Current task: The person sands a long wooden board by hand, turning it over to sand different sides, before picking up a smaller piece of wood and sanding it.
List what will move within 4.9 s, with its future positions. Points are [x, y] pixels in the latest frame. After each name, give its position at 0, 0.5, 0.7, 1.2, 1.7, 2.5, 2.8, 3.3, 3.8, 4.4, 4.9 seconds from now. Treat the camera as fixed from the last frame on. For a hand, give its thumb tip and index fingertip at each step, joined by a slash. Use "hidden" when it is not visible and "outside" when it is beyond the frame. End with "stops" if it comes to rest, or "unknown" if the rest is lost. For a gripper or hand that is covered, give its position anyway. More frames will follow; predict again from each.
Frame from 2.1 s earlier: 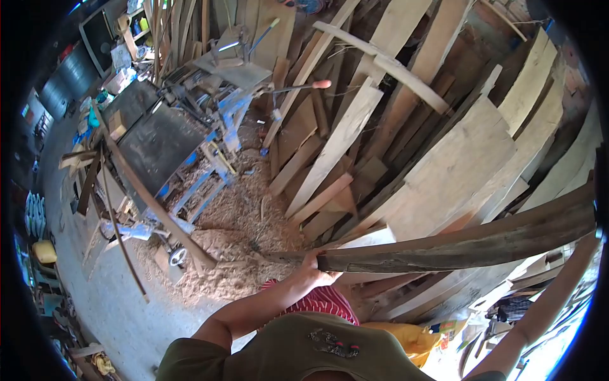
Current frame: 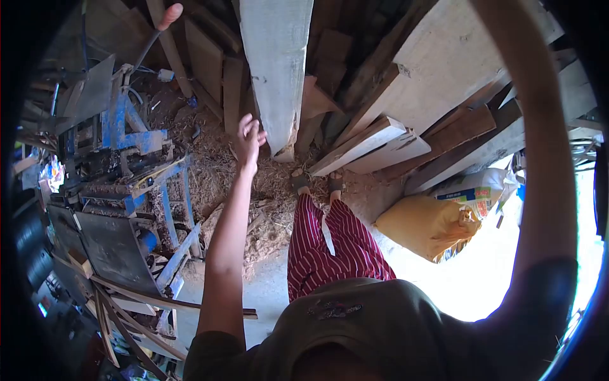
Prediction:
squared light wooden beam: [348, 145] [348, 145] [348, 145] [353, 105] [317, 165] [323, 297] [319, 333] [258, 359] [222, 369] [169, 348] [147, 325]

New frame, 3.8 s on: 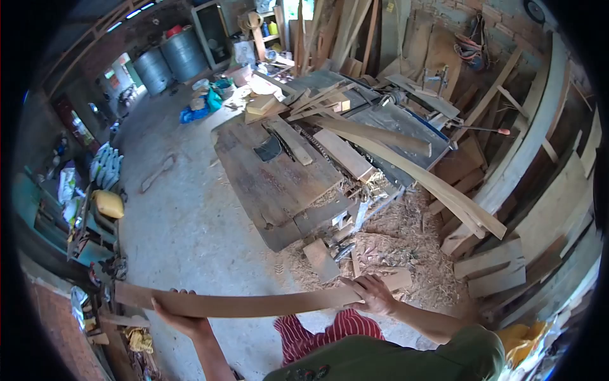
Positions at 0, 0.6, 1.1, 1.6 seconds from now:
squared light wooden beam: [266, 305] [253, 211] [263, 180] [274, 186]
left hand: [154, 300]/[169, 291] [185, 158]/[194, 159] [220, 129]/[223, 134] [234, 129]/[223, 135]
right hand: [347, 309]/[344, 279] [261, 241]/[281, 218] [260, 182]/[277, 174] [268, 153]/[275, 144]

